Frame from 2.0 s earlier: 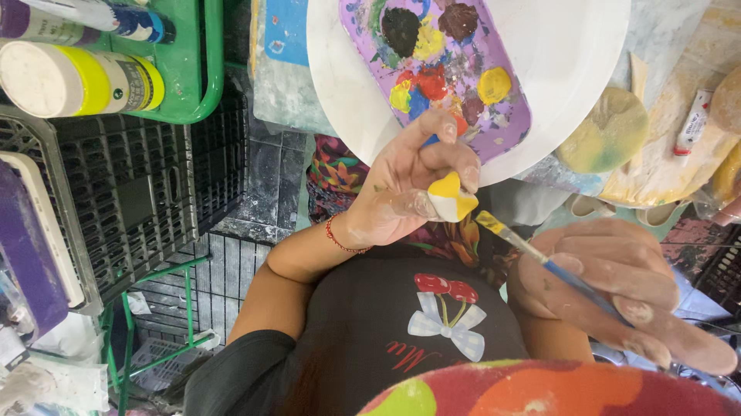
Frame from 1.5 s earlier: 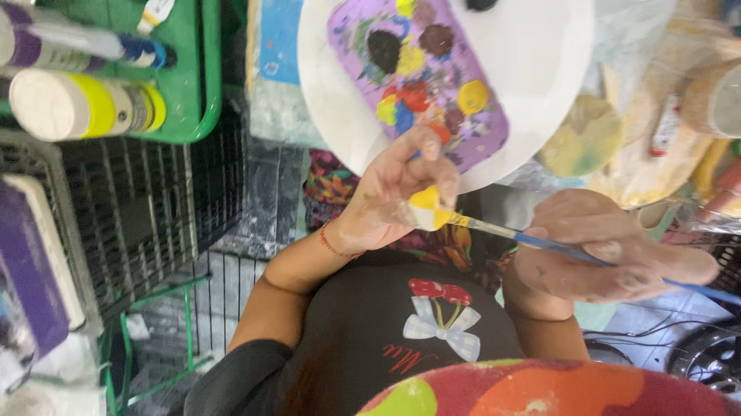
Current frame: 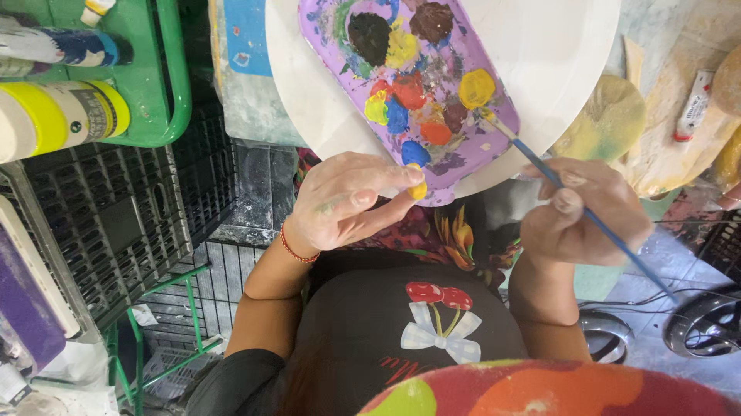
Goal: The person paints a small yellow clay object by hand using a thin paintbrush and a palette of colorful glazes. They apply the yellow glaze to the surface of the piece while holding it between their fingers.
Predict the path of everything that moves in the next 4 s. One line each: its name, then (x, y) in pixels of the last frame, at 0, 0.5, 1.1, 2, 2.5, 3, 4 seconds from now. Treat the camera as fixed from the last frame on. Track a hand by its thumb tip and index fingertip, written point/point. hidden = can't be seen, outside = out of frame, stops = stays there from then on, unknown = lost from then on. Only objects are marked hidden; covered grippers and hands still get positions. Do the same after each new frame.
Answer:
small yellow clay piece: (416, 183) (422, 173) (422, 171) (439, 195) (448, 201) (447, 199) (447, 241)
thin blue paintbrush: (573, 201) (555, 197) (561, 186) (602, 230) (580, 248) (580, 252) (543, 250)
left hand: (415, 195)/(374, 183) (412, 187)/(393, 164) (415, 185)/(382, 177) (417, 194)/(406, 271) (418, 204)/(422, 278) (421, 246)/(419, 265) (436, 258)/(387, 155)
right hand: (566, 200)/(588, 179) (537, 170)/(562, 163) (547, 172)/(573, 161) (613, 220)/(647, 201) (614, 229)/(640, 247) (637, 259)/(692, 258) (440, 229)/(495, 202)

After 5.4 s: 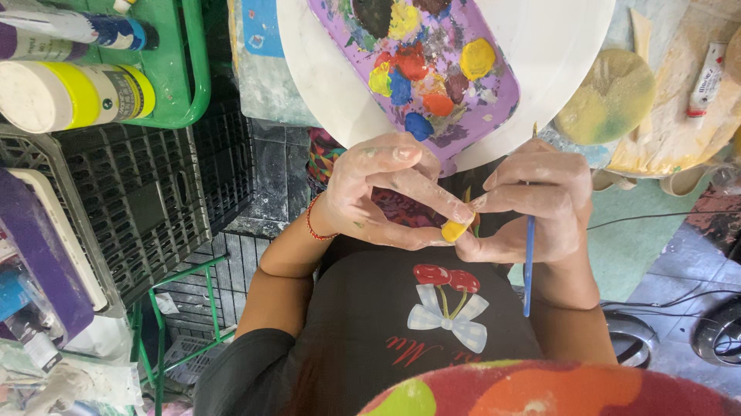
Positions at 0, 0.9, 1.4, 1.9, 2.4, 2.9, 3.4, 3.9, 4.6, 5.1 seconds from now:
small yellow clay piece: (456, 226) (461, 223) (486, 233) (510, 255) (508, 266) (483, 269) (435, 221) (423, 193) (423, 188) (421, 172)
thin blue paintbrush: (530, 225) (531, 244) (555, 263) (568, 302) (568, 301) (565, 263) (640, 215) (566, 164) (570, 161) (560, 171)
left hand: (444, 241)/(419, 144) (443, 240)/(424, 125) (449, 249)/(457, 138) (477, 261)/(489, 215) (472, 256)/(482, 240) (453, 267)/(471, 248) (423, 231)/(421, 194) (416, 199)/(407, 168) (412, 197)/(406, 166) (414, 185)/(404, 155)
right hand: (443, 218)/(495, 193) (449, 245)/(490, 213) (480, 243)/(515, 238) (534, 240)/(543, 258) (509, 253)/(533, 261) (510, 221)/(509, 274) (657, 261)/(642, 172) (554, 149)/(550, 119) (549, 137)/(547, 116) (525, 137)/(538, 123)

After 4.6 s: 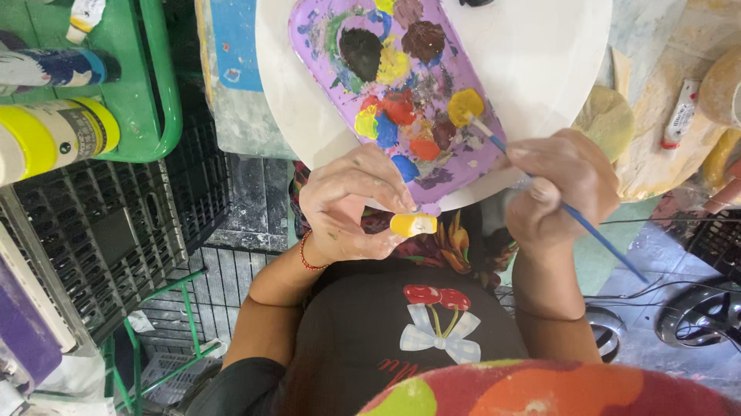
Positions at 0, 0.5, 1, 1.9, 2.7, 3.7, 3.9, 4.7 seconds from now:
small yellow clay piece: (413, 224) (411, 212) (411, 206) (432, 234) (435, 233) (442, 226) (441, 223) (448, 228)
thin blue paintbrush: (558, 200) (549, 210) (560, 197) (573, 247) (581, 267) (555, 287) (526, 297) (556, 303)
left hand: (403, 233)/(395, 203) (404, 224)/(394, 196) (404, 216)/(391, 190) (426, 236)/(416, 216) (426, 234)/(416, 214) (431, 227)/(419, 208) (431, 222)/(420, 205) (439, 230)/(426, 212)
right hand: (538, 180)/(533, 151) (514, 179)/(525, 159) (545, 165)/(534, 150) (627, 211)/(658, 270) (661, 237)/(667, 233) (558, 309)/(564, 279) (492, 293)/(525, 272) (510, 295)/(530, 286)

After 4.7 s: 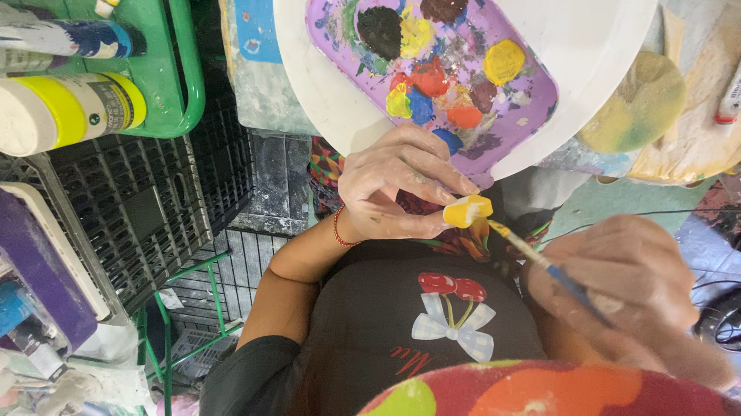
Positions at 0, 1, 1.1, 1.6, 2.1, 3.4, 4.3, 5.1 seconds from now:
small yellow clay piece: (467, 211) (472, 194) (472, 193) (473, 196) (473, 197) (481, 206) (467, 197) (467, 208)
thin blue paintbrush: (579, 295) (583, 301) (605, 295) (604, 287) (558, 285) (595, 287) (581, 161) (598, 138)
left hand: (457, 213)/(444, 192) (463, 201)/(447, 181) (462, 200)/(449, 178) (466, 204)/(450, 180) (467, 202)/(451, 182) (473, 214)/(459, 192) (453, 205)/(441, 180) (452, 207)/(446, 188)
right hand: (529, 285)/(551, 275) (564, 319)/(587, 284) (655, 351)/outside (617, 302)/(679, 295) (580, 341)/(603, 289) (570, 271)/(603, 277) (529, 116)/(561, 121) (542, 91)/(559, 99)

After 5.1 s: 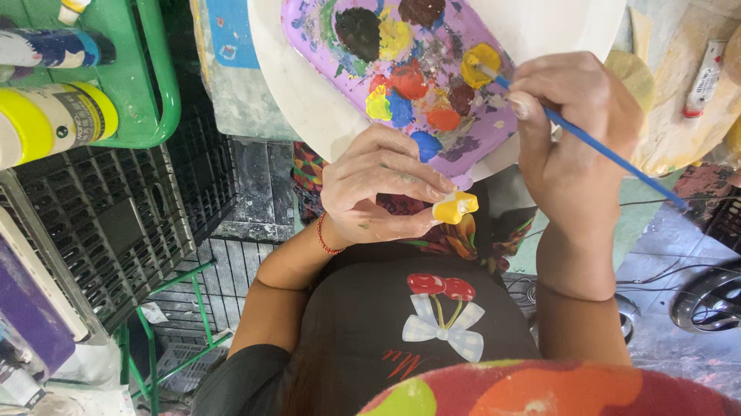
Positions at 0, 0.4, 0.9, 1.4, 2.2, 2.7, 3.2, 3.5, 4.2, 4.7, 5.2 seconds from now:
small yellow clay piece: (455, 208) (455, 209) (454, 210) (449, 235) (446, 240) stops
thin blue paintbrush: (579, 134) (613, 131) (599, 148) (598, 221) (580, 241) (577, 248) (578, 253) (580, 258) (572, 273) (573, 283) (579, 277)
left hand: (440, 208)/(433, 189) (440, 208)/(433, 190) (439, 212)/(432, 190) (437, 226)/(433, 211) (436, 228)/(432, 219) (436, 226)/(431, 220) (436, 224)/(432, 221) stops
right hand: (522, 90)/(539, 96) (531, 87)/(547, 91) (529, 102)/(549, 106) (684, 203)/(687, 216) (626, 222)/(638, 210) (600, 261)/(548, 242) (605, 254)/(546, 228) (561, 260)/(554, 242) (551, 302)/(566, 279) (548, 309)/(573, 275) (560, 312)/(574, 274)

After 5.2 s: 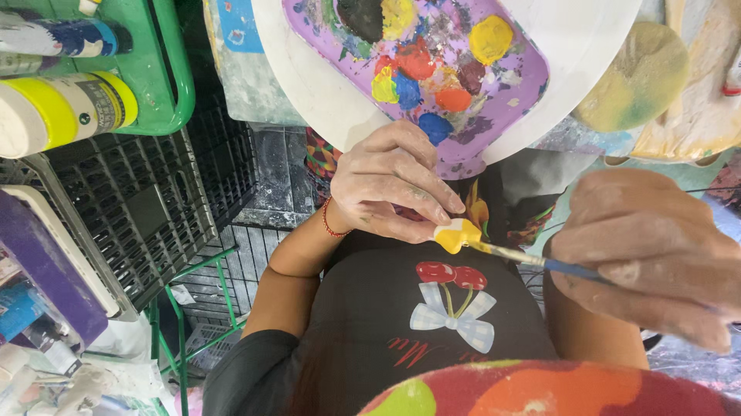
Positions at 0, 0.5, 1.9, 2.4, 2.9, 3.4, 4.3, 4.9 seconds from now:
small yellow clay piece: (456, 235) (458, 232) (451, 233) (453, 232) (457, 221) (459, 213) (419, 207) (419, 208)
thin blue paintbrush: (596, 276) (592, 282) (534, 316) (547, 312) (538, 307) (535, 298) (604, 140) (622, 118)
left hand: (447, 221)/(444, 209) (450, 224)/(445, 211) (443, 219)/(437, 208) (442, 220)/(439, 210) (446, 213)/(439, 200) (449, 206)/(441, 192) (400, 216)/(407, 186) (402, 218)/(407, 188)
right hand: (573, 312)/(590, 273) (569, 320)/(581, 266) (560, 365)/(535, 293) (574, 365)/(542, 284) (515, 290)/(555, 291) (526, 289)/(550, 283) (541, 81)/(559, 88) (562, 68)/(567, 77)

